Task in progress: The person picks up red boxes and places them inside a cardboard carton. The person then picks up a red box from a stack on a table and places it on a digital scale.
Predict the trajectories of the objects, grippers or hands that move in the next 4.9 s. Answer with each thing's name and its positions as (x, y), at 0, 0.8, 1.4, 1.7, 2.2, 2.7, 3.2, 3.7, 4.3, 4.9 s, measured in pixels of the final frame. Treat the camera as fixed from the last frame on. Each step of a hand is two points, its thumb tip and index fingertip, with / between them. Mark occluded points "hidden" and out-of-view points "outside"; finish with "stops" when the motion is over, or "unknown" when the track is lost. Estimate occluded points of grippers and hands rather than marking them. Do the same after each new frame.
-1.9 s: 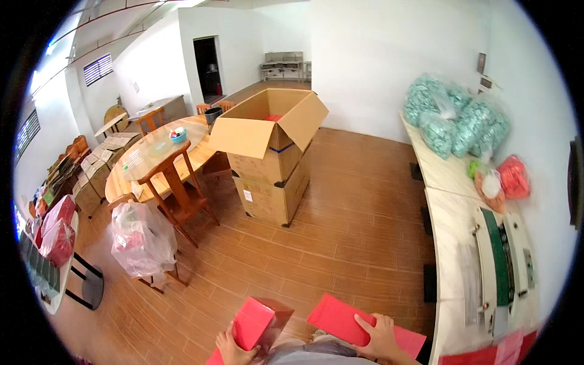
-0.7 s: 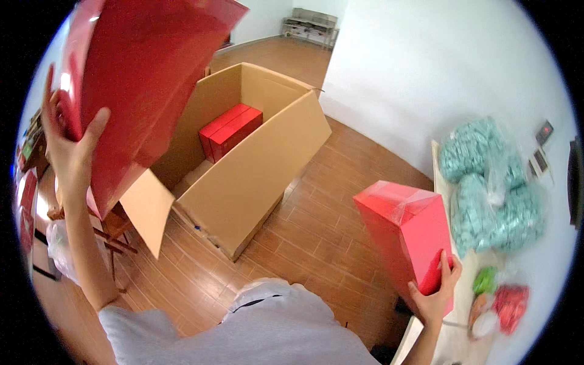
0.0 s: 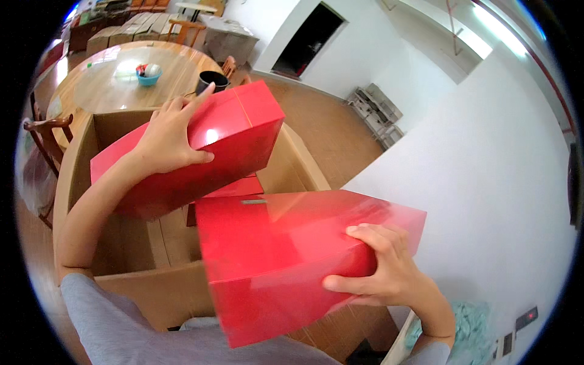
red gift box: (196, 151) (220, 207) (227, 225) (229, 226) (233, 217) (228, 217) hidden hidden hidden hidden
red gift box: (301, 260) (246, 232) (243, 243) (241, 243) (243, 237) (238, 237) hidden hidden hidden hidden
left hand: (202, 159)/(210, 87) (243, 209)/(248, 175) (239, 227)/(250, 196) (243, 225)/(250, 198) (227, 204)/(225, 189) (148, 233)/(141, 220) outside unknown
right hand: (345, 295)/(320, 285) (252, 256)/(221, 232) (238, 260)/(216, 246) (235, 258)/(214, 245) (244, 251)/(223, 236) (249, 250)/(233, 230) (102, 227)/(94, 212) unknown

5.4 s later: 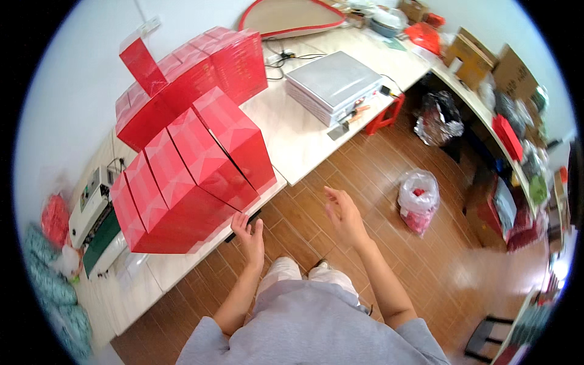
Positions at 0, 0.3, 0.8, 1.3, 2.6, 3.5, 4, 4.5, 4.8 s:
red gift box: (235, 137) (235, 137) (235, 137) (234, 139) (333, 229) (349, 273) (372, 317) (347, 358) outside
red gift box: (208, 160) (208, 160) (208, 160) (208, 160) (214, 160) (238, 176) (246, 200) outside outside
left hand: (259, 221)/(237, 213) (268, 206)/(249, 200) (272, 196)/(243, 202) (272, 186)/(245, 201) (360, 221)/(342, 255) (361, 247)/(346, 275) (370, 280)/(365, 310) (346, 322)/(357, 346) outside
right hand: (328, 206)/(328, 189) (306, 156)/(302, 150) (287, 146)/(281, 146) (222, 123)/(217, 137) (213, 126)/(193, 122) (247, 156)/(222, 177) (259, 172)/(237, 197) (262, 353)/outside outside

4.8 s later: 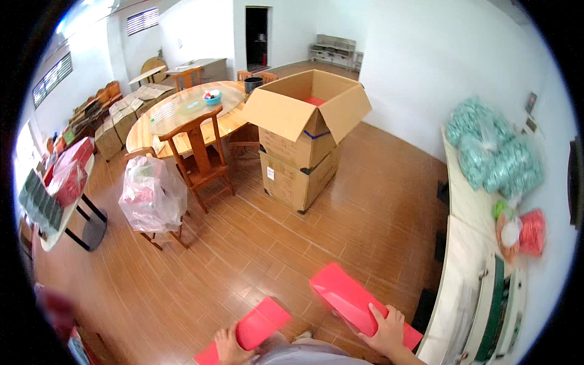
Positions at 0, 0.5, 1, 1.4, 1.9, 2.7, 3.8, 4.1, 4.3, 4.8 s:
red gift box: (248, 330) (274, 151) (316, 47) (327, 48) (313, 62) (310, 72) (303, 91) (301, 85) (298, 91) (287, 119)
red gift box: (360, 306) (382, 193) (413, 98) (371, 61) (337, 67) (347, 101) (348, 118) stops
left hand: (260, 349)/(234, 323) (270, 185)/(244, 161) (307, 66)/(285, 49) (322, 59)/(303, 44) (306, 65)/(290, 55) (309, 85)/(296, 73) (300, 104)/(291, 92) (296, 97)/(291, 86) (292, 102)/(289, 91) (283, 132)/(279, 119)
right hand: (359, 336)/(372, 307) (385, 221)/(400, 199) (428, 127)/(436, 108) (394, 80)/(390, 65) (353, 72)/(339, 64) (359, 103)/(344, 99) (353, 115)/(350, 117) (340, 99)/(336, 99) (339, 98)/(336, 98) (339, 89)/(337, 89)

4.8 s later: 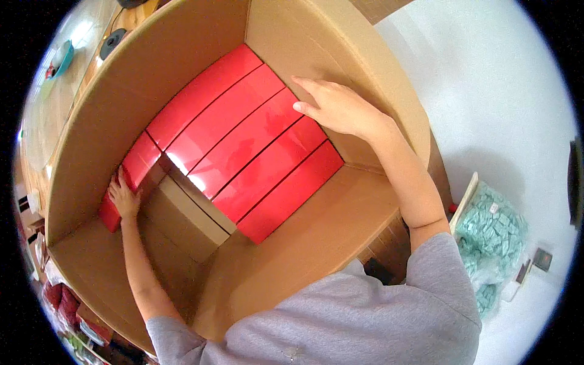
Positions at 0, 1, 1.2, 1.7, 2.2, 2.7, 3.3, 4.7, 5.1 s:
red gift box: (130, 178) (135, 254) stops
left hand: (136, 191)/(119, 166) outside outside outside outside outside outside outside outside
right hand: (300, 105)/(300, 81) (208, 225)/(179, 221) (205, 347)/(183, 355) outside outside outside outside outside outside

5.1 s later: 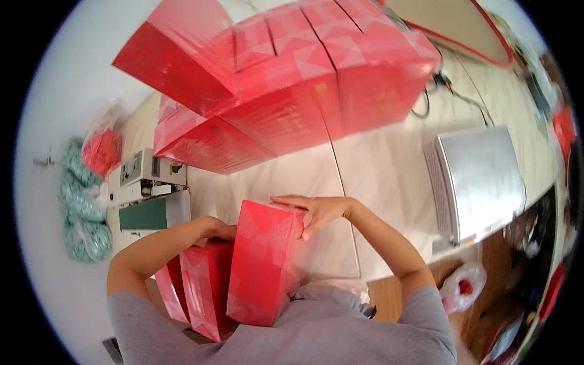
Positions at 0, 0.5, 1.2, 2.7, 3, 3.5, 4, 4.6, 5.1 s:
red gift box: (265, 263) (277, 285) outside (141, 355) (125, 345) (110, 344) (115, 346) (125, 363) outside
red gift box: (208, 283) (239, 301) outside outside outside outside outside outside outside
left hand: (247, 245)/(247, 248) (261, 288)/(238, 259) outside/(233, 360) outside outside outside outside outside outside
right hand: (306, 243)/(274, 200) (325, 257)/(279, 230) (299, 354)/(255, 349) (141, 353)/(128, 345) (124, 346)/(112, 336) (109, 345)/(98, 337) (111, 347)/(102, 339) (120, 364)/(112, 363) outside

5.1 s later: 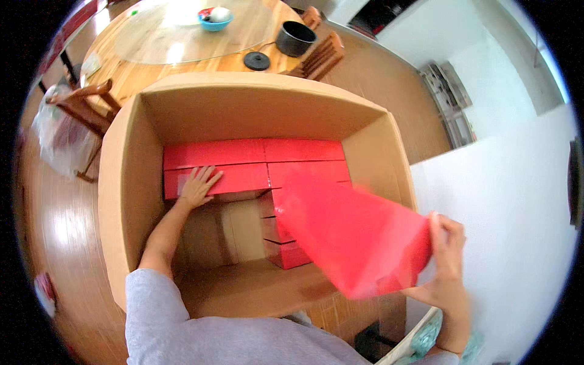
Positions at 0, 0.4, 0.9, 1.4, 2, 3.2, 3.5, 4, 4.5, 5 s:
red gift box: (351, 233) (243, 243) (208, 225) (213, 193) hidden hidden hidden hidden hidden hidden
red gift box: (217, 180) (200, 185) (200, 185) (200, 185) hidden hidden hidden hidden hidden hidden
left hand: (212, 199)/(221, 170) (218, 170)/(213, 151) (127, 192)/(128, 168) (146, 343)/(142, 333) (199, 361)/(192, 355) outside unknown
right hand: (395, 282)/(431, 215) (289, 263)/(261, 207) (260, 240)/(234, 186) (208, 222)/(186, 192) (178, 169)/(171, 154) unknown

